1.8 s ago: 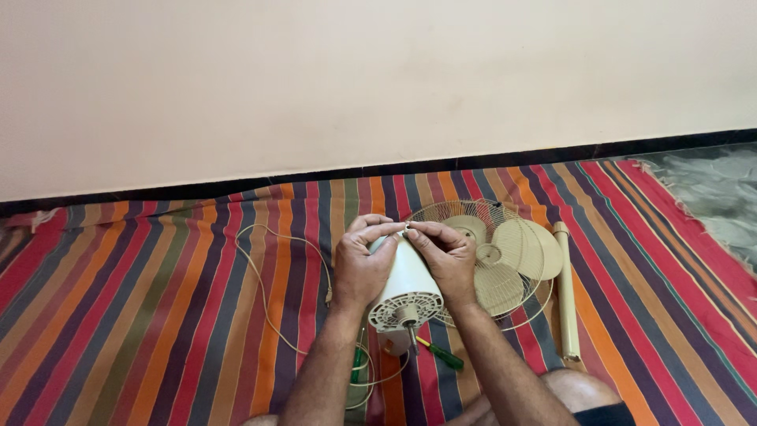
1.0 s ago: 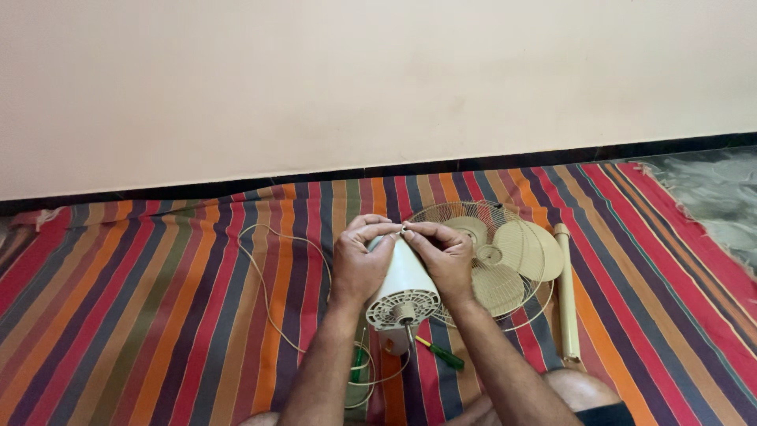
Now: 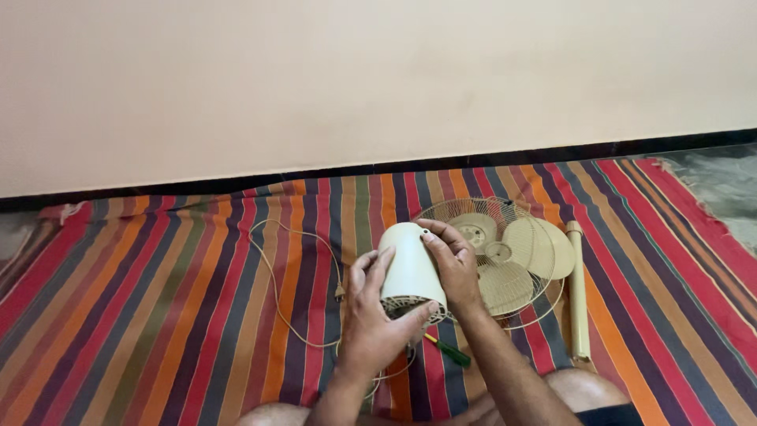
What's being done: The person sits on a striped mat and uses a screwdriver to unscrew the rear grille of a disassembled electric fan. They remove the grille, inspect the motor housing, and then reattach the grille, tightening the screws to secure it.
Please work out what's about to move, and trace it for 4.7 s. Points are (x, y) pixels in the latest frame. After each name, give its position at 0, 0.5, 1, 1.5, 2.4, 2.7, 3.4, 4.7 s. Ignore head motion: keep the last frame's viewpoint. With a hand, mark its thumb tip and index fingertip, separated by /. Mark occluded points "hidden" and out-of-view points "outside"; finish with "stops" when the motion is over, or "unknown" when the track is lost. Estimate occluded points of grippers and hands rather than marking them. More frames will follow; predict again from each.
white fan motor housing with stand neck: (409, 271) (405, 265) (394, 265) (396, 262) (385, 254) (383, 253) (377, 240) (376, 239)
left hand: (436, 308)/(384, 248) (418, 304)/(376, 242) (373, 306)/(367, 229) (361, 293)/(354, 214) (343, 257)/(359, 231) (342, 242)/(360, 223) (338, 242)/(342, 220) (338, 252)/(356, 250)
right hand: (428, 236)/(418, 224) (436, 238)/(438, 219) (414, 286)/(424, 225) (408, 288)/(431, 231) (396, 311)/(427, 252) (401, 307)/(427, 253) (385, 277)/(419, 217) (394, 263)/(408, 215)

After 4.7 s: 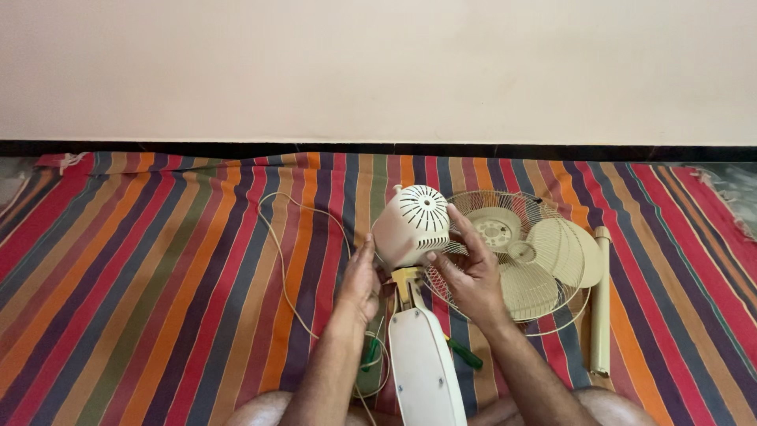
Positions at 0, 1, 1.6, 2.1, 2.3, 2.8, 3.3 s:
white fan motor housing with stand neck: (409, 227) (417, 234) (427, 247) (422, 246) (424, 243) (433, 247) (430, 251)
left hand: (366, 236)/(382, 236) (414, 272)/(384, 237) (424, 293)/(380, 226) (424, 285)/(394, 234) (425, 283)/(396, 235) (403, 264)/(404, 243) (389, 234)/(420, 231)
right hand: (430, 255)/(451, 206) (458, 230)/(435, 213) (473, 229)/(434, 220) (459, 222)/(426, 218) (471, 228)/(444, 212) (463, 257)/(462, 225) (459, 257)/(458, 226)

